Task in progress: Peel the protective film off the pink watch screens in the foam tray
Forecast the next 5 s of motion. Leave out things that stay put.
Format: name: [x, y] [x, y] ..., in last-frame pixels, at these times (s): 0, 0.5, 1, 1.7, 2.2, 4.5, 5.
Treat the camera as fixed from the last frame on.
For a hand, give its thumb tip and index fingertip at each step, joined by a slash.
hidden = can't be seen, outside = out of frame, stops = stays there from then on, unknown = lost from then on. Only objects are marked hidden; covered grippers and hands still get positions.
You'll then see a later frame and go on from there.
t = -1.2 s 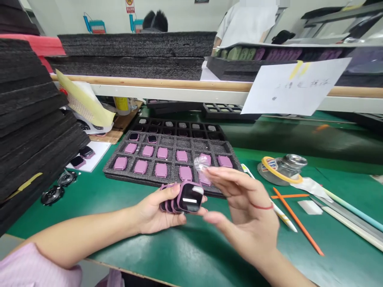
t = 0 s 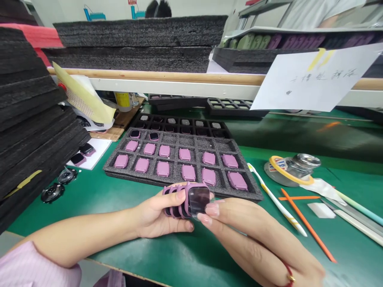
pink smartwatch body: [198, 200] [191, 194] [186, 191] [194, 201] [195, 201] hidden hidden
pink smartwatch body: [184, 202] [180, 197] [177, 196] [182, 201] [181, 200] hidden hidden
left hand: [188, 194]/[204, 196] [187, 189]/[192, 188] [188, 192]/[184, 185] [193, 189]/[199, 192] [192, 189]/[200, 194] unknown
right hand: [245, 239]/[210, 220] [199, 210]/[190, 208] [186, 198]/[188, 177] [200, 196]/[199, 193] [185, 213]/[189, 182] unknown

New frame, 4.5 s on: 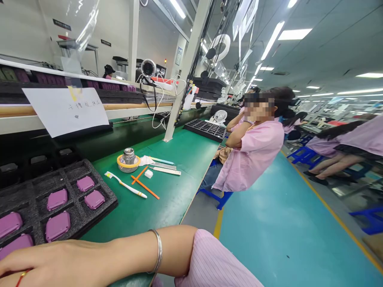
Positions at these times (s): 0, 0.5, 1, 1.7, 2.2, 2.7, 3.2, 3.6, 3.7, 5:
pink smartwatch body: hidden hidden [64, 182] [82, 178] stops
pink smartwatch body: hidden hidden hidden outside [65, 278] [78, 274] [82, 274] [82, 271] [84, 270] [90, 280]

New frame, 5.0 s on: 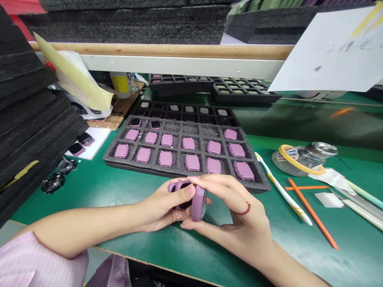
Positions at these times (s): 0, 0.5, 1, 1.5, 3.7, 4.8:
pink smartwatch body: [198, 203] [197, 203] [192, 199] [207, 124] [212, 126] [212, 126]
pink smartwatch body: [182, 193] [182, 189] [175, 200] [184, 198] hidden hidden
pink smartwatch body: [172, 190] [172, 188] [169, 201] [175, 196] hidden hidden
left hand: [199, 187]/[204, 194] [199, 184]/[194, 196] [187, 172]/[202, 194] [205, 199]/[192, 195] unknown
right hand: [184, 218]/[191, 180] [184, 221]/[192, 183] [188, 212]/[194, 179] [204, 130]/[206, 120] unknown

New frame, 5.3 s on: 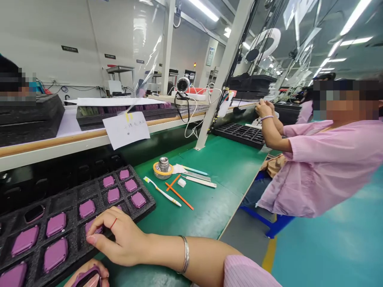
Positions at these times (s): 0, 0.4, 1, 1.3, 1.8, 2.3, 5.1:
pink smartwatch body: hidden hidden [78, 270] [84, 261] [70, 255] [70, 239] [68, 238]
pink smartwatch body: hidden hidden outside outside outside [39, 267] [49, 260]
right hand: [85, 242]/[90, 240] [90, 244]/[91, 245] outside/[75, 274] [84, 276]/[84, 269] [82, 221]/[72, 230] [62, 262]/[56, 221] [66, 258]/[58, 215]

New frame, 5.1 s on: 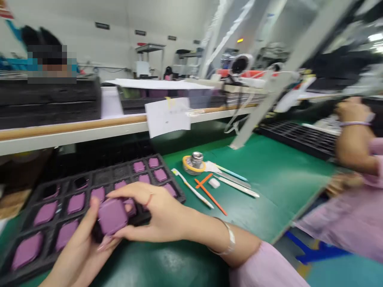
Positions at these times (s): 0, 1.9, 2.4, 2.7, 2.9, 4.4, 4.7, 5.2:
pink smartwatch body: [113, 216] [120, 172] stops
pink smartwatch body: [98, 231] hidden [104, 217] [111, 222] [115, 217] [107, 223] [109, 228] [112, 227]

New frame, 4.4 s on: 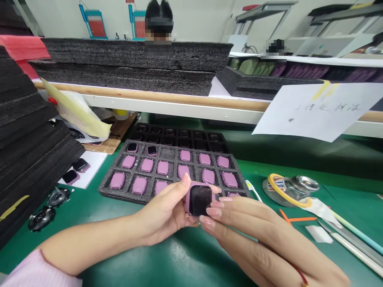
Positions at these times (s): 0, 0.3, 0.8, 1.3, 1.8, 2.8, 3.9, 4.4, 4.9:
pink smartwatch body: [199, 199] [196, 204] [198, 204] [166, 154] stops
pink smartwatch body: [152, 150] [152, 150] [152, 150] [152, 150] [149, 148] [137, 133] [223, 194] [244, 230] [235, 214]
pink smartwatch body: [132, 147] [132, 147] [132, 147] [132, 147] [132, 147] [136, 136] [210, 190] [228, 222] [220, 205]
left hand: [197, 172]/[218, 196] [201, 179]/[208, 207] [196, 170]/[206, 201] [194, 216]/[190, 227] [193, 216]/[188, 219] [194, 219]/[184, 217] unknown
right hand: [248, 240]/[212, 221] [190, 217]/[194, 182] [196, 213]/[197, 184] [164, 153]/[164, 144] [144, 147]/[144, 141] [138, 135]/[139, 130] [203, 210]/[200, 193] [222, 250]/[216, 219] [209, 221]/[210, 188]

